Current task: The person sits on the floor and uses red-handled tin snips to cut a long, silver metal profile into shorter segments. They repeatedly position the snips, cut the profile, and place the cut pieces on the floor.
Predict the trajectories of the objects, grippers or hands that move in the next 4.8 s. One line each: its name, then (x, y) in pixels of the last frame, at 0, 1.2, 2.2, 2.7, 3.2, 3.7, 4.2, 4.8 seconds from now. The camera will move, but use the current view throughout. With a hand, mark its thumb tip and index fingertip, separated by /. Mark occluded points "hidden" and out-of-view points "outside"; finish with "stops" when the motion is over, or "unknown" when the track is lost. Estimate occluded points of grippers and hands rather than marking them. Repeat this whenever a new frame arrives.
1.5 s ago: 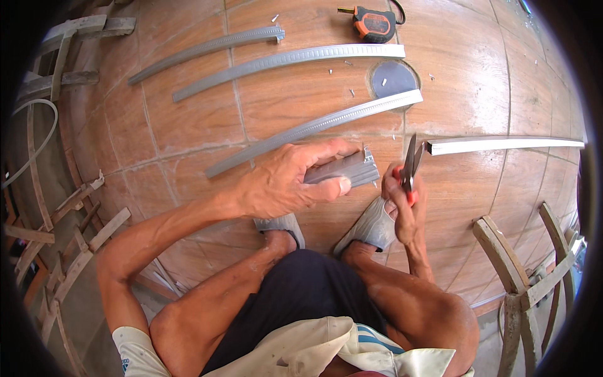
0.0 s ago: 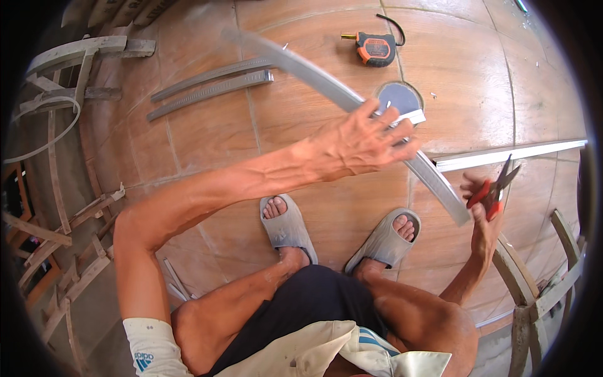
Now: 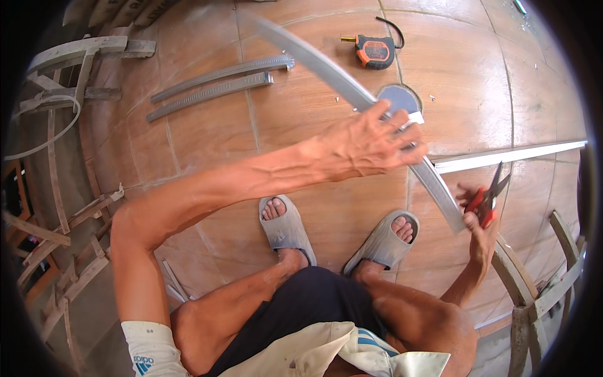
red-handled tin snips: (489, 198) (431, 227) (429, 230) (428, 228) (430, 230) (433, 230) stops
long silver metal profile: (375, 113) (449, 121) (441, 137) (438, 137) (440, 139) (443, 134) stops
left hand: (398, 149)/(418, 144) (435, 106)/(455, 113) (421, 115)/(453, 125) (421, 115)/(451, 124) (434, 112)/(449, 120) (430, 114)/(439, 127) (435, 123)/(442, 133) (426, 125)/(437, 137)
right hand: (463, 213)/(467, 190) (420, 231)/(419, 223) (417, 232)/(415, 237) (418, 231)/(417, 238) (420, 232)/(419, 240) (421, 228)/(419, 229) stops

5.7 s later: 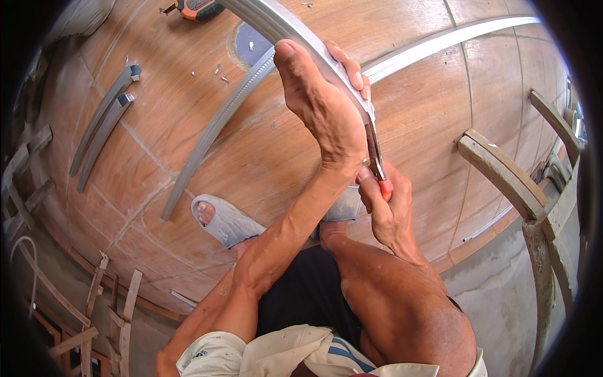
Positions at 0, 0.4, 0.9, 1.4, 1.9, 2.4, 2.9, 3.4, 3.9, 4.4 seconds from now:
red-handled tin snips: (378, 166) (366, 173) (362, 171) (350, 172) (351, 171) (349, 170) (369, 171) (380, 167) stops
long silver metal profile: (316, 47) (315, 47) (287, 59) (291, 66) (294, 63) (296, 64) (309, 54) (321, 49) stops
left hand: (271, 44)/(315, 48) (283, 24)/(315, 30) (252, 40)/(295, 35) (246, 45)/(300, 31) (245, 42)/(301, 23) (244, 39)/(304, 21) (258, 26)/(296, 13) (285, 30)/(322, 42) (284, 33)/(324, 48) (284, 34)/(323, 47)
right hand: (361, 170)/(360, 181) (351, 182)/(346, 177) (347, 182)/(348, 179) (335, 183)/(342, 186) (338, 180)/(345, 187) (336, 182)/(343, 193) (350, 175)/(350, 180) (360, 171)/(361, 177) (360, 173)/(357, 178) (360, 171)/(353, 183)

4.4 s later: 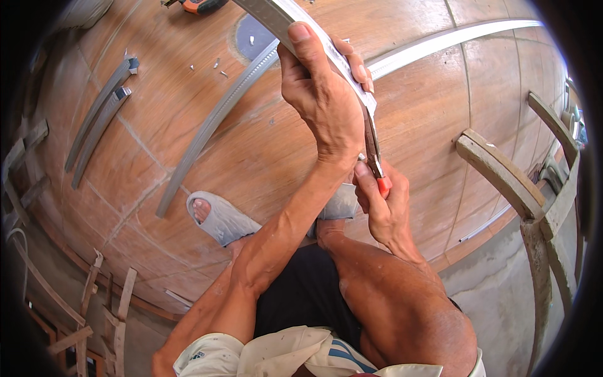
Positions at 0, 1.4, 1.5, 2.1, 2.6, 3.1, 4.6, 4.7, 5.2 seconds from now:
red-handled tin snips: (376, 164) (350, 171) (350, 171) (351, 171) (360, 171) (370, 164) (368, 160) (362, 169) (354, 168)
long silver metal profile: (323, 43) (302, 60) (301, 60) (302, 61) (302, 56) (315, 53) (312, 51) (309, 48) (281, 59)
left hand: (287, 26)/(325, 41) (256, 36)/(316, 45) (256, 35)/(316, 44) (255, 28)/(302, 6) (259, 24)/(293, 16) (290, 27)/(311, 29) (294, 34)/(310, 36) (280, 31)/(300, 30) (248, 45)/(288, 31)
right hand: (359, 167)/(351, 180) (336, 180)/(344, 191) (335, 180)/(344, 192) (336, 180)/(349, 199) (342, 178)/(344, 182) (352, 169)/(349, 178) (348, 168)/(348, 172) (348, 172)/(346, 171) (339, 179)/(340, 179)

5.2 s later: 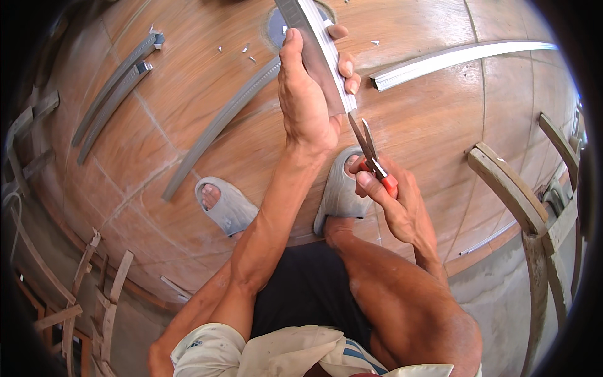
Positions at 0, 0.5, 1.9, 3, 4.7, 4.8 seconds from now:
red-handled tin snips: (375, 166) (368, 165) (377, 168) (389, 162) (437, 161) (444, 161)
long silver metal profile: (318, 49) (328, 50) (332, 46) (354, 44) (318, 43) (322, 43)
left hand: (290, 30)/(327, 24) (299, 31)/(347, 37) (295, 21)/(339, 31) (330, 26)/(358, 37) (295, 25)/(330, 23) (300, 24)/(332, 23)
right hand: (361, 174)/(360, 175) (353, 175)/(362, 186) (359, 172)/(358, 174) (373, 165)/(372, 170) (390, 156)/(404, 134) (392, 149)/(410, 126)

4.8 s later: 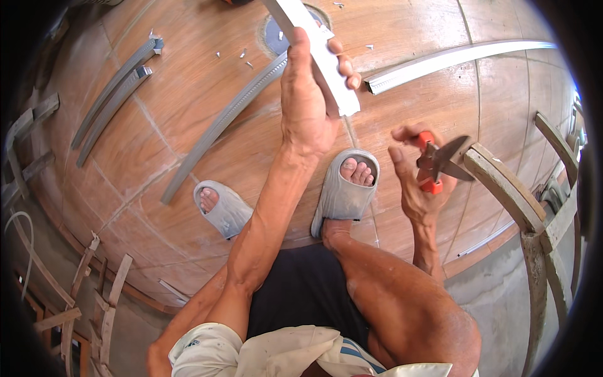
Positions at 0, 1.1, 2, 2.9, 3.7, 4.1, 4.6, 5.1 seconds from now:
red-handled tin snips: (437, 161) (431, 126) (428, 97) (543, 145) (324, 147) (321, 159) (282, 159) (247, 178)
long silver metal profile: (316, 49) (302, 24) (301, 10) outside (140, 212) (161, 216) (158, 208) (159, 201)
left hand: (295, 31)/(326, 29) (345, 129)/(292, 74) (329, 113)/(317, 98) (407, 78)/(436, 23) (167, 206)/(120, 178) (187, 209)/(141, 188) (176, 202)/(134, 184) (177, 194)/(136, 175)
right hand: (386, 151)/(403, 128) (355, 112)/(381, 85) (369, 95)/(379, 70) (478, 131)/(506, 102) (280, 182)/(288, 202) (261, 196)/(274, 206) (230, 203)/(255, 215) (226, 190)/(243, 203)

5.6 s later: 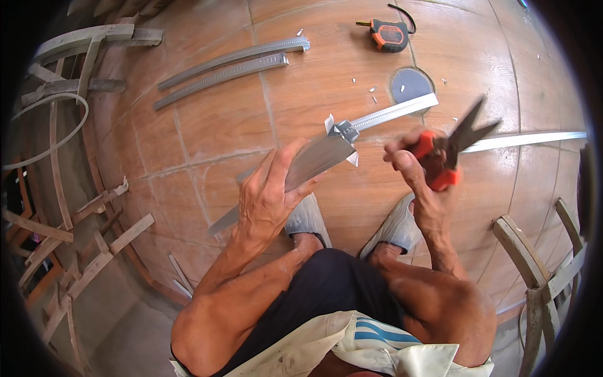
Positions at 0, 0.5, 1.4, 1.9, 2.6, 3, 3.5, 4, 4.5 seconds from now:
red-handled tin snips: (449, 151) (419, 145) (381, 200) (374, 202) (391, 199) (413, 199) (405, 192) (426, 188) (389, 179)
long silver metal profile: (300, 170) (316, 180) (297, 189) (295, 187) (292, 184) (314, 193) (312, 185) (308, 184) (296, 202)
left hand: (319, 173)/(300, 138) (332, 191)/(321, 155) (323, 218)/(315, 179) (299, 227)/(313, 177) (286, 204)/(314, 170) (323, 214)/(318, 184) (327, 205)/(315, 170) (341, 197)/(320, 169) (345, 216)/(321, 196)
right hand: (392, 152)/(398, 142) (384, 164)/(384, 150) (370, 212)/(374, 202) (356, 210)/(363, 204) (362, 203)/(365, 191) (365, 201)/(372, 186) (367, 199)/(368, 172) (383, 170)/(390, 145) (381, 189)/(371, 167)

